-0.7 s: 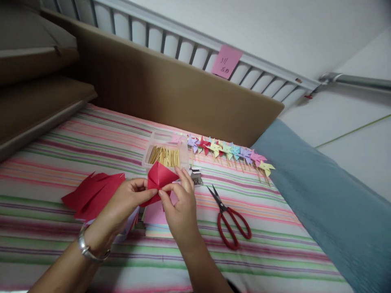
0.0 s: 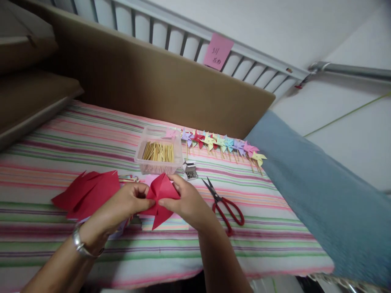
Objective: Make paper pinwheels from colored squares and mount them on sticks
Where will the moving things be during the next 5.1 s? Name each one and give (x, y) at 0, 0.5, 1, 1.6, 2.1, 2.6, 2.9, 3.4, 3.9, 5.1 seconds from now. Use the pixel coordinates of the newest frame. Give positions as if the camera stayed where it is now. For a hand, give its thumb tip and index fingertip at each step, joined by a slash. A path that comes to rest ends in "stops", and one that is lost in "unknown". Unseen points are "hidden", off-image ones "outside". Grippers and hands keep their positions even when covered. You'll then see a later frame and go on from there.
red paper pinwheel: (160, 198) (166, 192) (159, 184) (138, 176) (129, 174) (132, 175) (131, 175) (134, 176) (145, 183) (152, 192)
left hand: (159, 202)/(155, 205) (155, 182)/(155, 174) (161, 183)/(159, 185) (141, 174)/(137, 174) (132, 172)/(126, 173) (135, 172)/(131, 173) (134, 173)/(131, 172) (135, 173)/(131, 171) (149, 182)/(146, 179) (154, 192)/(153, 190)
right hand: (161, 201)/(159, 183) (166, 190)/(167, 176) (161, 182)/(167, 170) (163, 183)/(161, 167) (155, 192)/(138, 184) (153, 195)/(140, 190) (151, 195)/(141, 192) (150, 195)/(142, 195) (154, 188)/(148, 189) (162, 190)/(158, 175)

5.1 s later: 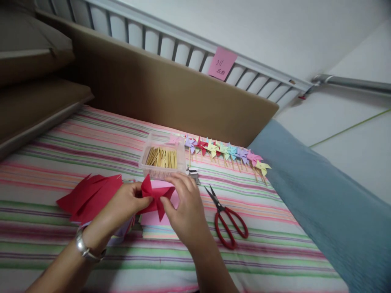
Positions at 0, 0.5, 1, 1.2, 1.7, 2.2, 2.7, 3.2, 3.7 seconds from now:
red paper pinwheel: (155, 198) (159, 202) (164, 191) (162, 190) (142, 181) (134, 179) (140, 182) (150, 188) (151, 189)
left hand: (157, 198)/(157, 196) (160, 207)/(162, 207) (164, 190)/(164, 182) (166, 190)/(164, 187) (146, 182)/(139, 182) (139, 179)/(131, 177) (144, 182)/(139, 182) (156, 188)/(152, 185) (159, 189)/(156, 186)
right hand: (165, 196)/(162, 181) (166, 207)/(156, 187) (168, 188)/(174, 177) (164, 189)/(171, 178) (163, 190)/(162, 179) (153, 201)/(144, 196) (153, 197)/(150, 199) (159, 193)/(154, 195) (161, 192)/(156, 195)

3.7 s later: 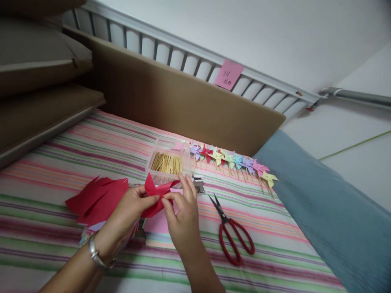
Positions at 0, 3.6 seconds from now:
red paper pinwheel: (159, 195) outside
left hand: (167, 196)/(163, 193) outside

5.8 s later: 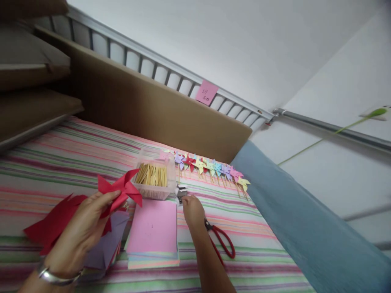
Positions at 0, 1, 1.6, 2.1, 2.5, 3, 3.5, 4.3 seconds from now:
red paper pinwheel: (121, 191) (118, 194) (121, 194) (124, 195) (131, 198) (134, 200) (154, 211) (154, 214)
small metal pin: hidden hidden hidden (185, 200) (159, 229) (157, 228) (159, 218) (157, 218)
left hand: (120, 194)/(119, 192) (122, 194)/(121, 196) (124, 195)/(124, 195) (125, 197)/(121, 196) (133, 199)/(129, 199) (136, 201)/(134, 202) (156, 210)/(154, 208) (158, 213)/(157, 210)
right hand: (186, 200)/(183, 203) (178, 198)/(181, 198) (177, 197)/(180, 195) (186, 201)/(182, 205) (162, 229)/(158, 235) (162, 229)/(158, 233) (161, 220)/(159, 221) (160, 218)/(157, 219)

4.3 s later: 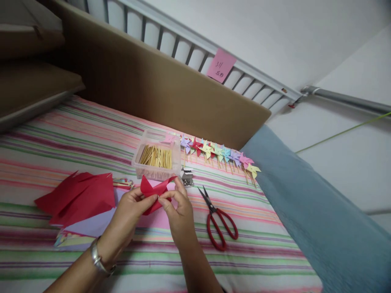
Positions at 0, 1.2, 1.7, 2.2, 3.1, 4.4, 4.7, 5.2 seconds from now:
red paper pinwheel: (156, 195) (162, 199) (160, 199) (161, 198) (119, 166) (98, 157) (121, 170) (154, 201)
thin wooden stick: hidden hidden hidden hidden hidden hidden (188, 148) (176, 188)
left hand: (160, 194)/(159, 191) (165, 199)/(164, 198) (167, 202)/(160, 201) (164, 199)/(154, 205) (122, 171)/(118, 170) (101, 160)/(95, 158) (124, 169)/(127, 168) (155, 200)/(151, 199)
right hand: (162, 198)/(159, 199) (165, 200)/(168, 204) (166, 200)/(167, 201) (168, 200)/(166, 198) (214, 216)/(212, 210) (156, 141)/(160, 139) (170, 144)/(170, 146) (173, 187)/(163, 187)

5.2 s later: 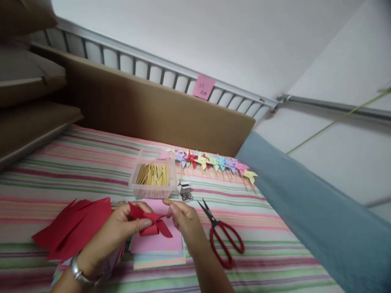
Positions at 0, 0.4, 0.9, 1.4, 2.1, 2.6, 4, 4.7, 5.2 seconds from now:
red paper pinwheel: (152, 221) (167, 230) (160, 227) stops
thin wooden stick: (173, 206) (177, 213) (170, 217) (166, 218) stops
left hand: (153, 220)/(149, 220) (167, 226)/(167, 228) (157, 222)/(159, 222) (156, 220)/(156, 221) (156, 223)/(157, 222) (156, 223)/(157, 222) (157, 220)/(157, 221) stops
right hand: (170, 206)/(161, 207) (175, 214)/(173, 213) (166, 216)/(169, 219) (164, 218)/(167, 221) (163, 218)/(163, 218) (164, 217)/(163, 218) (165, 219)/(160, 218) stops

